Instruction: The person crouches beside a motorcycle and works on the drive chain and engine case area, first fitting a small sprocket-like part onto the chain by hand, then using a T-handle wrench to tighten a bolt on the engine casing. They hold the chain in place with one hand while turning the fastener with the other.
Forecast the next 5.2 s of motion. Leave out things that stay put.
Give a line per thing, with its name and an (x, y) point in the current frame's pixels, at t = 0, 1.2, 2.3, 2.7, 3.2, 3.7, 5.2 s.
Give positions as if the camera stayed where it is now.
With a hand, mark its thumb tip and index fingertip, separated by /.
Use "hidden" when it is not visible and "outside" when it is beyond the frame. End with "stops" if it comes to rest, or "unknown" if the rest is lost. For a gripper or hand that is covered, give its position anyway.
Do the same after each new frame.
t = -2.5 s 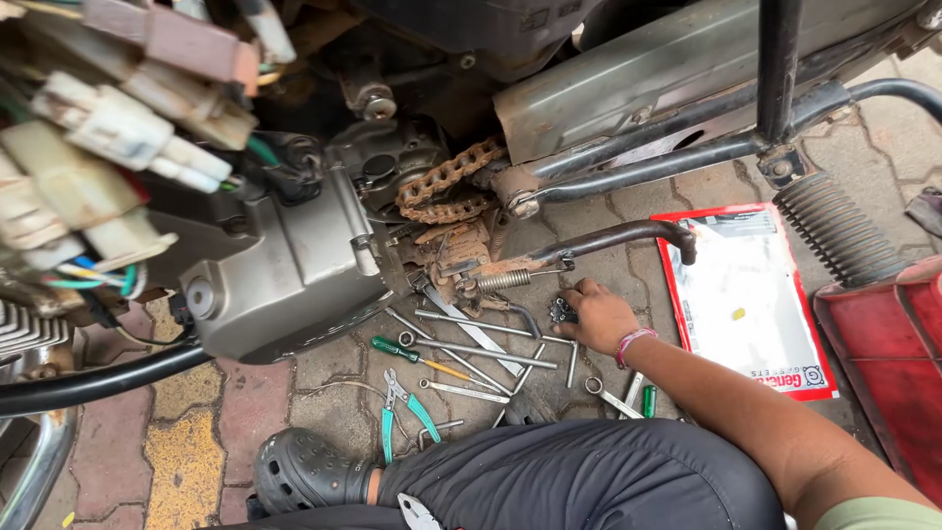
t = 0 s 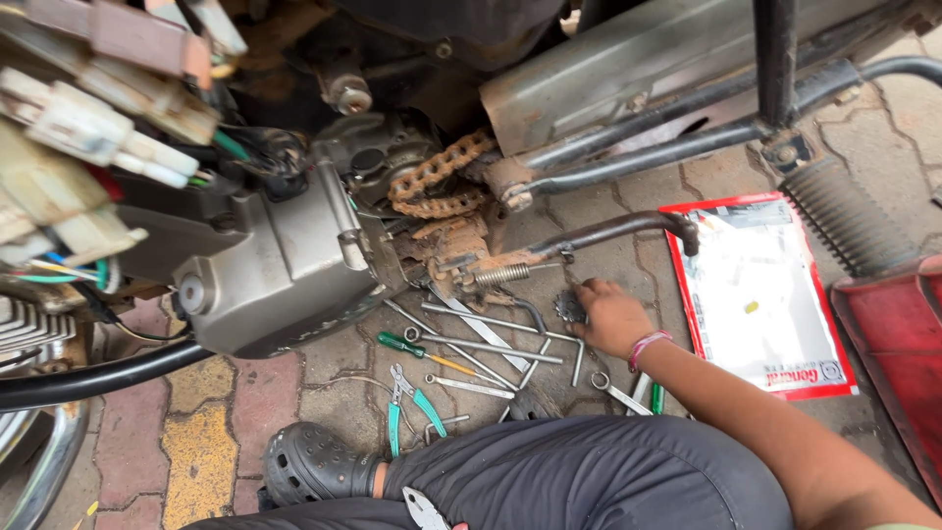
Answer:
small dark metal sprocket: (570, 306) (479, 288) (472, 228) (471, 226) (468, 224) (464, 220) (465, 230)
rusty drive chain: (434, 171) (434, 171) (473, 160) (474, 152) (476, 176) stops
right hand: (570, 327)/(578, 286) (507, 283)/(504, 272) (477, 245)/(484, 217) (482, 242)/(489, 217) (487, 231)/(486, 204) (485, 226)/(484, 194) (486, 236)/(495, 208)

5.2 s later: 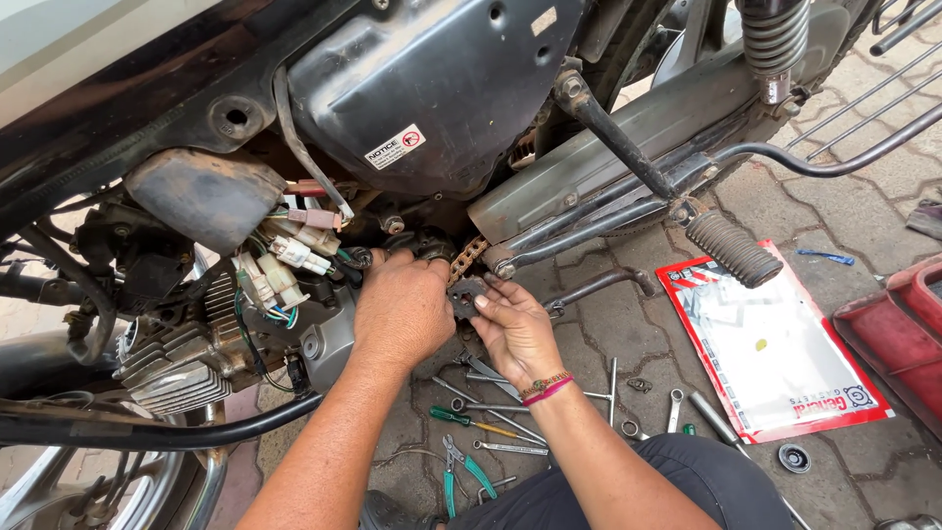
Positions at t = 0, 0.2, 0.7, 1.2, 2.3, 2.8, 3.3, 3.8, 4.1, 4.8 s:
small dark metal sprocket: (467, 297) (466, 294) (464, 293) (466, 292) (464, 284) (463, 285) (457, 281) stops
right hand: (481, 299)/(485, 280) (479, 296)/(485, 278) (478, 291)/(481, 270) (477, 306)/(480, 281) (479, 288)/(480, 270) (472, 292)/(477, 268) (470, 296)/(470, 274) (467, 293)/(464, 268) stops

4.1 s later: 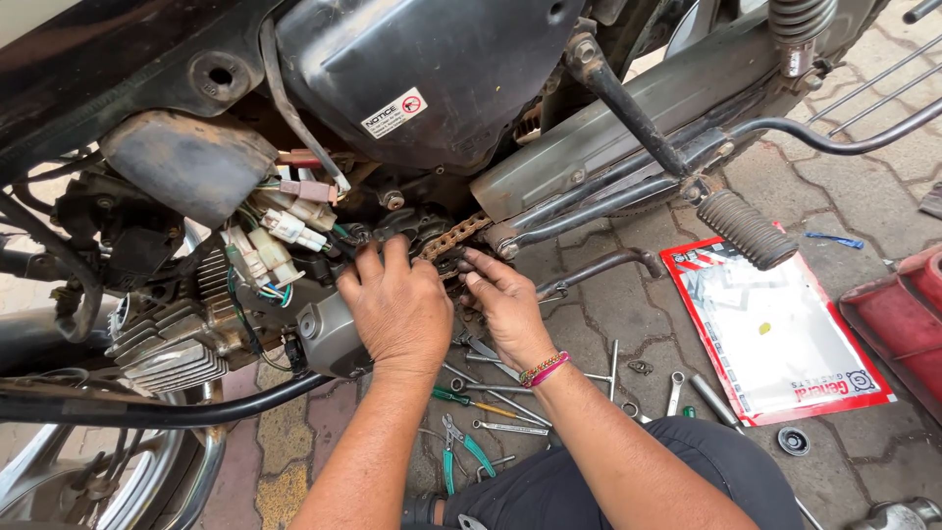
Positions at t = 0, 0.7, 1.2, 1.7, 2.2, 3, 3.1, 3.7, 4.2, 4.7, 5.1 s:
right hand: (468, 277)/(463, 251) (468, 278)/(463, 253) (467, 279)/(465, 252) (468, 277)/(463, 249) (469, 270)/(468, 251) (467, 252)/(462, 252) stops

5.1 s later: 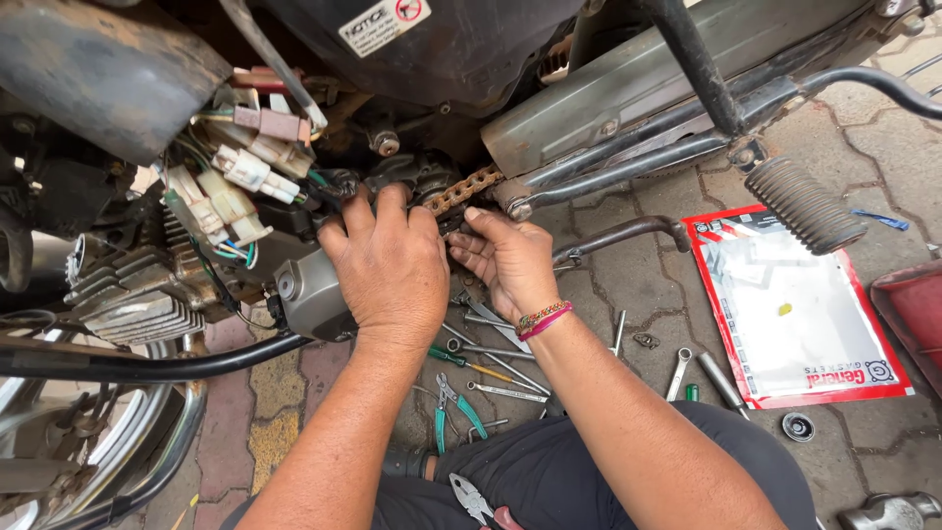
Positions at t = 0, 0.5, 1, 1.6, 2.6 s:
left hand: (424, 229)/(418, 225) (430, 226)/(420, 223) (421, 227)/(419, 218) (417, 224)/(385, 170) (404, 224)/(382, 172)

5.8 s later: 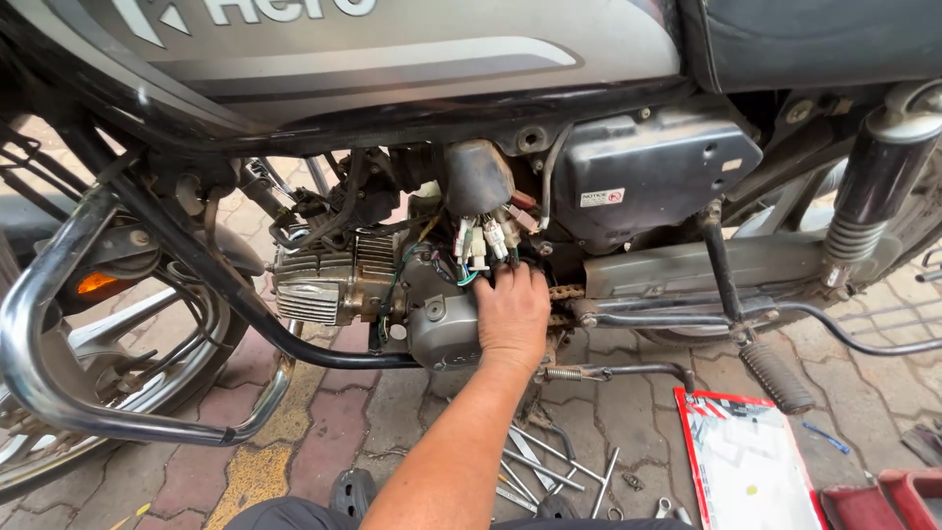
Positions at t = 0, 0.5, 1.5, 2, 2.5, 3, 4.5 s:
small dark metal sprocket: (553, 308) (553, 308) (553, 308) (550, 317) (543, 314) (543, 312) (541, 322)
left hand: (528, 308)/(528, 283) (531, 305)/(533, 285) (538, 309)/(536, 286) (538, 312)/(535, 284) (533, 310)/(536, 282) (530, 311)/(533, 293) (576, 329)/(550, 297)

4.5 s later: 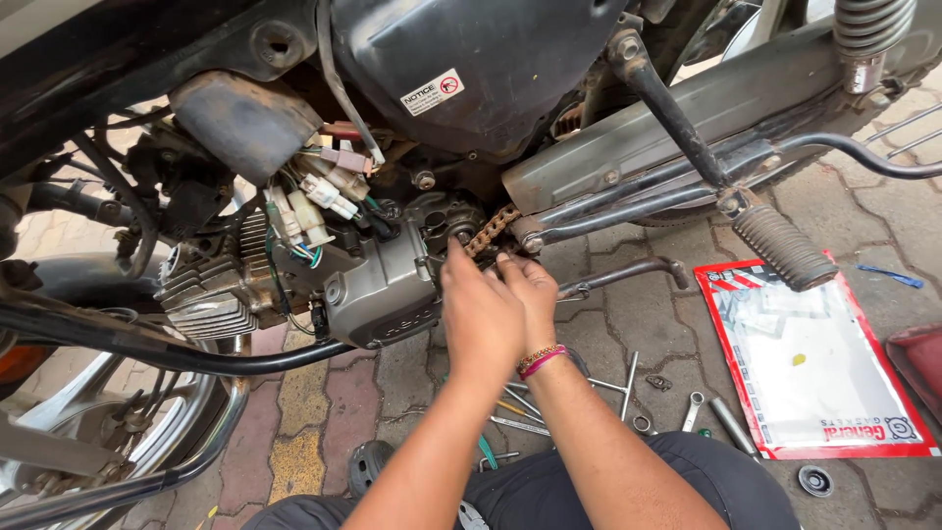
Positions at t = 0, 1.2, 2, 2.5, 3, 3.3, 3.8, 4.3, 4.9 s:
small dark metal sprocket: (487, 258) (507, 246) (490, 254) (488, 244) (485, 245) (479, 247) (475, 247) stops
left hand: (499, 267)/(463, 236) (470, 238)/(481, 254) (484, 274)/(455, 220) (480, 268)/(421, 219) (466, 253)/(429, 211) (460, 254)/(425, 213) (448, 257)/(422, 214) (449, 258)/(421, 216) (440, 258)/(418, 217)
right hand: (505, 257)/(498, 261) (507, 259)/(500, 259) (502, 256)/(500, 250) (500, 251)/(499, 236) (497, 252)/(496, 238) stops

